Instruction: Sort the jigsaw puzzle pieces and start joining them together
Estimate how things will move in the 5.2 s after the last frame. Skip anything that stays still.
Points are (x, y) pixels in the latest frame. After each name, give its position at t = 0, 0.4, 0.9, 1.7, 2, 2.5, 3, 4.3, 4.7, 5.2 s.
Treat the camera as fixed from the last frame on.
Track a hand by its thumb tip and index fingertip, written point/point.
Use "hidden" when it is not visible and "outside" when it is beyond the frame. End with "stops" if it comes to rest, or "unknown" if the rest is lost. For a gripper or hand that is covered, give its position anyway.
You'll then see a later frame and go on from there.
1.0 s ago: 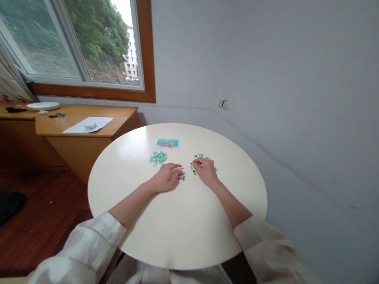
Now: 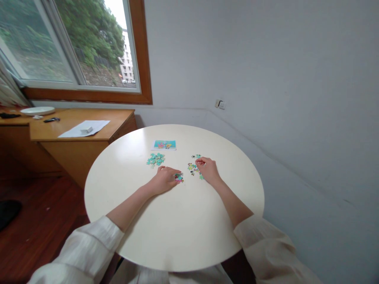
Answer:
pink and teal jigsaw piece: (197, 161) (197, 162) (197, 162) (197, 162) (197, 161) (204, 159) stops
left hand: (179, 181)/(182, 175) (179, 182)/(182, 174) (179, 182)/(182, 176) (171, 177)/(178, 178) (169, 177)/(178, 177) (168, 177)/(176, 178) (167, 177)/(176, 177) (169, 178)/(177, 178) stops
right hand: (197, 163)/(195, 164) (196, 163)/(194, 165) (196, 163)/(194, 165) (196, 164)/(194, 165) (196, 163)/(194, 165) (203, 160)/(201, 160) (209, 163)/(203, 162) (202, 170)/(202, 172) (201, 174)/(202, 172) (199, 172)/(202, 172)

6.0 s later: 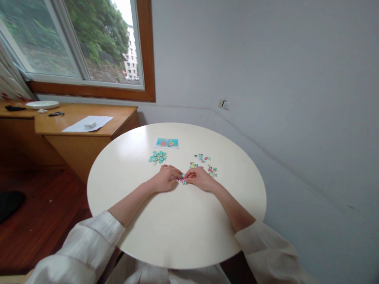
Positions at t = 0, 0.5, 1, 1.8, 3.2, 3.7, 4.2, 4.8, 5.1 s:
right hand: (181, 182)/(185, 181) (180, 182)/(186, 183) (182, 180)/(185, 181) (183, 183)/(184, 183) (185, 176)/(187, 177) (188, 171)/(189, 172) (193, 165)/(194, 167) (203, 164)/(198, 164) (203, 165)/(199, 164)

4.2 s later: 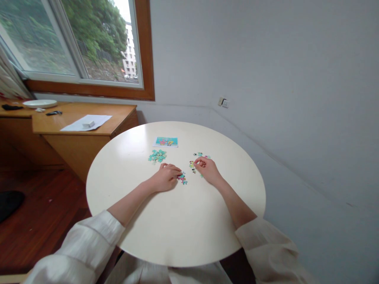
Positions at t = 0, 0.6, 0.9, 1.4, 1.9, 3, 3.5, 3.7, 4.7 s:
right hand: (193, 164)/(194, 165) (202, 162)/(198, 162) (203, 163)/(198, 162) (203, 164)/(199, 163) (214, 157)/(212, 155) (218, 155)/(216, 155) (216, 153)/(220, 152) stops

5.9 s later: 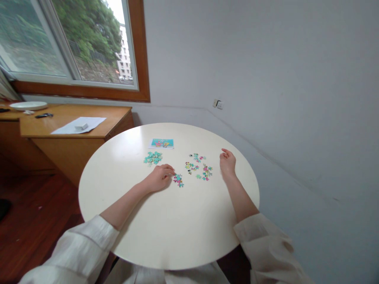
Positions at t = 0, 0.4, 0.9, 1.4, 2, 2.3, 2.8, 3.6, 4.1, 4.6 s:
right hand: (220, 153)/(221, 149) (219, 154)/(220, 150) (219, 154)/(217, 151) stops

